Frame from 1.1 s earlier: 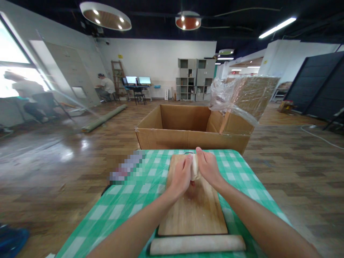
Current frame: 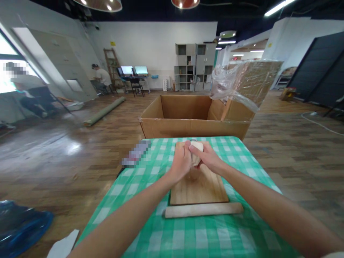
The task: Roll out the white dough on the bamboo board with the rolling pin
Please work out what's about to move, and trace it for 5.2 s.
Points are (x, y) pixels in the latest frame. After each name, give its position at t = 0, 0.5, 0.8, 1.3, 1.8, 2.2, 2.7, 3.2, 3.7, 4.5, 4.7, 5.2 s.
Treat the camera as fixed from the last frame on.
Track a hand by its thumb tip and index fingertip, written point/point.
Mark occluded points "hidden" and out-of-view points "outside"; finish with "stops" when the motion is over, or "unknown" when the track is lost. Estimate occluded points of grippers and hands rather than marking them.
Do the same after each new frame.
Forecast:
white dough: (196, 153) (201, 167) (200, 169) (197, 167) (196, 170) (198, 167) (197, 167) (195, 167) (195, 170) (198, 166) stops
left hand: (189, 141)/(196, 156) (202, 167)/(203, 166) (199, 165)/(201, 166) (194, 160)/(199, 167) (199, 165)/(198, 166) (199, 166)/(203, 169) (198, 164)/(202, 166) (195, 161)/(198, 165) (198, 165)/(200, 169) (201, 168)/(201, 170) (201, 171)/(203, 170) (198, 163)/(198, 169)
right hand: (190, 147)/(190, 154) (199, 158)/(198, 165) (199, 161)/(197, 170) (200, 161)/(199, 172) (198, 163)/(195, 169) (200, 160)/(198, 168) (197, 168)/(199, 179) (199, 162)/(199, 174) (197, 167)/(194, 173) (195, 167)/(196, 174) (196, 167)/(199, 176) (194, 169)/(196, 174)

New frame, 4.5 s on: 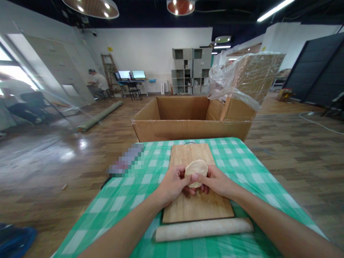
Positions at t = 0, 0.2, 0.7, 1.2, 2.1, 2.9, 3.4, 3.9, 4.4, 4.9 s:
white dough: (196, 173) (197, 173) (196, 170) (197, 168) (193, 164) (194, 172) (196, 185) (196, 176) (196, 168) (196, 173)
left hand: (200, 177)/(201, 178) (201, 180)/(202, 178) (196, 170)/(196, 177) (196, 171)/(197, 177) (194, 172)/(195, 171) (192, 167)/(194, 169) (196, 171)/(198, 178) (192, 168)/(194, 171) (196, 179)/(189, 164) (188, 173)/(187, 174)
right hand: (193, 175)/(195, 183) (195, 175)/(199, 185) (192, 178)/(195, 183) (194, 175)/(197, 184) (196, 172)/(200, 186) (199, 166)/(200, 176) (198, 168)/(200, 177) (200, 164)/(197, 167) (200, 165)/(199, 159) (204, 175)/(207, 175)

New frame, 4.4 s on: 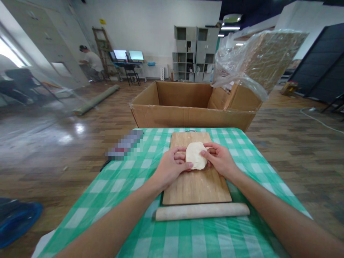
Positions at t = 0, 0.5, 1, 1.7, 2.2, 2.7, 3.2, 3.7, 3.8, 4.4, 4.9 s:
pale wooden rolling pin: (203, 211) (203, 211) (199, 213) (197, 151) (196, 152) (195, 147) (195, 147) (195, 149) (195, 150) (196, 157) (196, 153)
left hand: (196, 166)/(189, 151) (188, 159)/(186, 161) (202, 199)/(194, 194) (188, 152)/(182, 153) (184, 145)/(182, 146) (185, 142)/(183, 142) (184, 140)/(185, 137) (186, 143)/(185, 140) (186, 145)/(185, 142) (189, 161)/(186, 148) (189, 152)/(186, 147)
right hand: (201, 152)/(199, 147) (204, 162)/(207, 163) (226, 224)/(224, 215) (207, 148)/(211, 152) (205, 144)/(208, 145) (201, 142)/(201, 140) (202, 140)/(201, 136) (202, 143)/(203, 141) (202, 144)/(203, 142) (204, 163)/(205, 147) (203, 152)/(204, 143)

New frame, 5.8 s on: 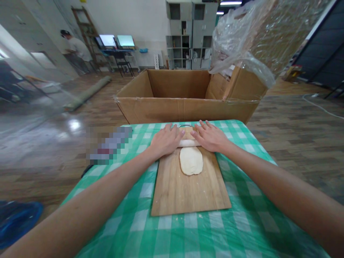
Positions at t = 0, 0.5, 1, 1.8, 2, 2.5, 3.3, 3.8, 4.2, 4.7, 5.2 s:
pale wooden rolling pin: (189, 143) (189, 147) (190, 159) (189, 147) (188, 143) (189, 144) (189, 157) (190, 147) (189, 141) (188, 145) (190, 160)
left hand: (182, 137)/(182, 133) (183, 144)/(179, 138) (183, 174)/(179, 152) (184, 145)/(178, 138) (183, 137)/(178, 129) (185, 139)/(176, 128) (185, 171)/(180, 148) (187, 144)/(181, 132) (186, 132)/(180, 126) (184, 142)/(180, 136) (186, 178)/(182, 155)
right hand: (192, 135)/(194, 127) (195, 147)/(198, 134) (198, 176)/(200, 150) (191, 144)/(191, 135) (188, 137)/(189, 129) (190, 139)/(192, 129) (191, 189)/(199, 153) (194, 148)/(198, 135) (192, 136)/(192, 127) (193, 144)/(195, 131) (200, 179)/(198, 151)

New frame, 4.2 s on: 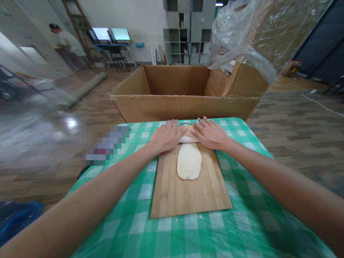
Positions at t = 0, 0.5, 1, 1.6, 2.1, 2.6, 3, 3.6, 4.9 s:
pale wooden rolling pin: (188, 139) (188, 143) (189, 159) (189, 153) (186, 142) (188, 152) (189, 160) (190, 148) (190, 155)
left hand: (185, 130)/(179, 124) (183, 141)/(179, 134) (186, 178)/(182, 154) (183, 166)/(179, 148) (181, 136)/(176, 128) (185, 162)/(179, 144) (186, 181)/(180, 151) (187, 152)/(180, 137) (185, 171)/(181, 150)
right hand: (191, 135)/(192, 125) (192, 143)/(195, 129) (200, 179)/(198, 150) (195, 166)/(195, 143) (188, 140)/(189, 128) (193, 168)/(197, 143) (194, 195)/(201, 158) (196, 153)/(197, 137) (196, 176)/(199, 149)

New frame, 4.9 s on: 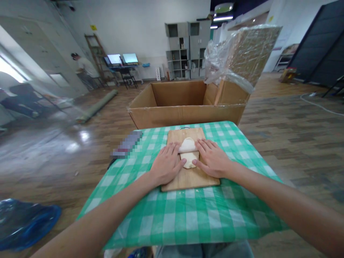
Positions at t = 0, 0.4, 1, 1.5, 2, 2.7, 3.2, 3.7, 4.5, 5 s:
pale wooden rolling pin: (188, 148) (188, 153) (185, 145) (185, 151) (188, 156) (189, 144) (189, 152) (188, 146) (188, 137) (187, 139)
left hand: (185, 160)/(181, 146) (179, 154)/(179, 157) (176, 134)/(175, 134) (179, 147)/(177, 141) (185, 157)/(179, 145) (183, 136)/(183, 131) (184, 153)/(180, 141) (183, 141)/(178, 135) (179, 122)/(177, 124) (184, 132)/(181, 132)
right hand: (192, 162)/(195, 144) (196, 149)/(197, 153) (184, 134)/(191, 130) (186, 148)/(193, 137) (194, 158)/(198, 147) (191, 132)/(193, 129) (192, 154)/(196, 140) (189, 139)/(193, 135) (189, 119)/(193, 123) (186, 135)/(189, 130)

